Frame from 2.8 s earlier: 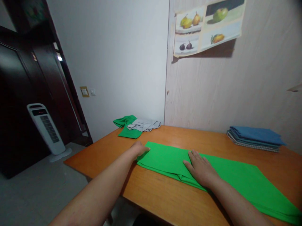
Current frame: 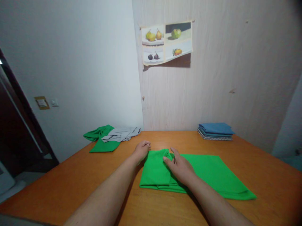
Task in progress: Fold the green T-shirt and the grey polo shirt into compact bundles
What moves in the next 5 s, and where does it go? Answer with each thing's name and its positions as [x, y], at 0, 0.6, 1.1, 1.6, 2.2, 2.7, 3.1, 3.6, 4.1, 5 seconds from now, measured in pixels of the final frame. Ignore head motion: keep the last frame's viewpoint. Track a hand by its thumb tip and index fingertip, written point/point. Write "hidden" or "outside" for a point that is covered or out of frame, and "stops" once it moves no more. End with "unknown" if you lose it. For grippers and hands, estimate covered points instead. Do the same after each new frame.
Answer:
bright green T-shirt: [196, 172] [193, 171] [194, 172] [196, 170] [193, 171] [186, 173] [184, 172] [184, 172] [189, 173] [184, 172]
left hand: [150, 145]/[151, 146] [157, 145]/[153, 154] [156, 146]/[154, 154] [163, 154]/[166, 157] [168, 159]/[170, 159] [179, 175]/[172, 160] [180, 179]/[173, 160] [181, 179]/[173, 160] [182, 182]/[173, 159] [183, 182]/[173, 159]
right hand: [166, 158]/[170, 150] [169, 163]/[168, 149] [168, 166]/[168, 153] [167, 170]/[168, 154] [172, 156]/[172, 160] [183, 146]/[183, 150] [179, 153]/[179, 158] [187, 152]/[187, 156] [226, 166]/[235, 171] [210, 163]/[207, 159]

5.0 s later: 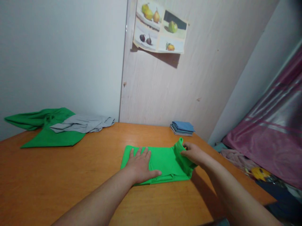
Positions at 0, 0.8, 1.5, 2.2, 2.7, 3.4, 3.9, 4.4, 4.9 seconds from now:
bright green T-shirt: [161, 164] [155, 164] [153, 165] [151, 165] [151, 165] [154, 164] [152, 165] [152, 164] [134, 162]
left hand: [162, 173]/[151, 152] [163, 173]/[152, 153] [159, 166]/[152, 153] [155, 162]/[152, 153] [156, 162]/[152, 152] [154, 158]/[151, 151] [148, 159]/[151, 155] [152, 164]/[151, 158] [135, 135]/[146, 145]
right hand: [182, 154]/[180, 152] [165, 158]/[162, 155] [160, 152]/[157, 149] [153, 162]/[153, 152] [153, 163]/[153, 152] [175, 158]/[177, 164] [172, 163]/[177, 166] [170, 162]/[172, 155] [141, 165]/[135, 153]

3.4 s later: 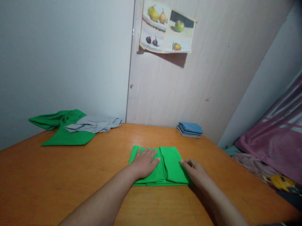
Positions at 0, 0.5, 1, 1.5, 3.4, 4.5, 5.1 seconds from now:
bright green T-shirt: [160, 166] [159, 166] [159, 166] [141, 163] [153, 163] [154, 165] [154, 167]
left hand: [160, 159]/[158, 152] [154, 160]/[157, 156] [158, 165]/[158, 159] [142, 136]/[152, 146] unknown
right hand: [182, 160]/[184, 167] [179, 165]/[184, 168] [178, 164]/[179, 158] [148, 166]/[142, 154] [161, 163]/[158, 158] [151, 183]/[145, 173] [161, 173]/[156, 165]

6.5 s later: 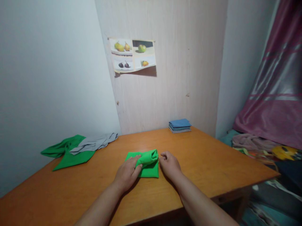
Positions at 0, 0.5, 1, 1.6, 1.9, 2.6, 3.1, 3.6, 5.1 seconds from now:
left hand: [140, 165]/[141, 157] [140, 174]/[145, 159] [136, 176]/[148, 162] [139, 177]/[148, 163] [141, 178]/[149, 162] [144, 172]/[144, 159] [140, 155]/[141, 148] [142, 161]/[140, 153] [129, 157]/[132, 157]
right hand: [161, 158]/[161, 157] [154, 158]/[155, 156] [157, 158]/[158, 158] [158, 158]/[158, 158] [158, 156]/[158, 158] [150, 168]/[149, 153] [149, 166]/[149, 151] [152, 172]/[152, 155] [143, 161]/[146, 152]

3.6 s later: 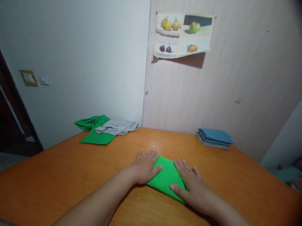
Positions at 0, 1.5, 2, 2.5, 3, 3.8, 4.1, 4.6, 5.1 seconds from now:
bright green T-shirt: [166, 177] [160, 172] [161, 172] [161, 171] [163, 170] [163, 170] [162, 171] [165, 171] [166, 169]
left hand: [163, 167]/[161, 155] [147, 155]/[150, 156] [146, 163]/[151, 160] [147, 161]/[150, 159] [146, 158]/[149, 157] [146, 162]/[150, 160] [144, 155]/[147, 152] [161, 159]/[163, 161] [164, 199]/[167, 164]
right hand: [173, 187]/[175, 163] [163, 166]/[166, 155] [163, 167]/[167, 155] [160, 165]/[164, 152] [158, 170]/[162, 156] [158, 171]/[162, 157] [157, 170]/[160, 156] [184, 147]/[181, 148] unknown

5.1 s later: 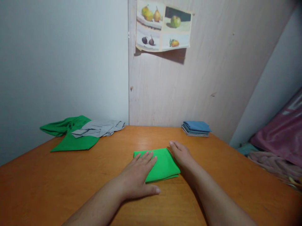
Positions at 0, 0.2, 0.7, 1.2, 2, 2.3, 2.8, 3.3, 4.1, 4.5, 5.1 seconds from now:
left hand: [158, 194]/[158, 159] [156, 190]/[158, 159] [144, 188]/[153, 160] [133, 160]/[134, 162] [133, 169]/[132, 168] [133, 160]/[132, 165] [137, 158]/[135, 163] [137, 152]/[136, 156] [153, 159]/[151, 148] [153, 168]/[148, 153] [154, 171]/[146, 153]

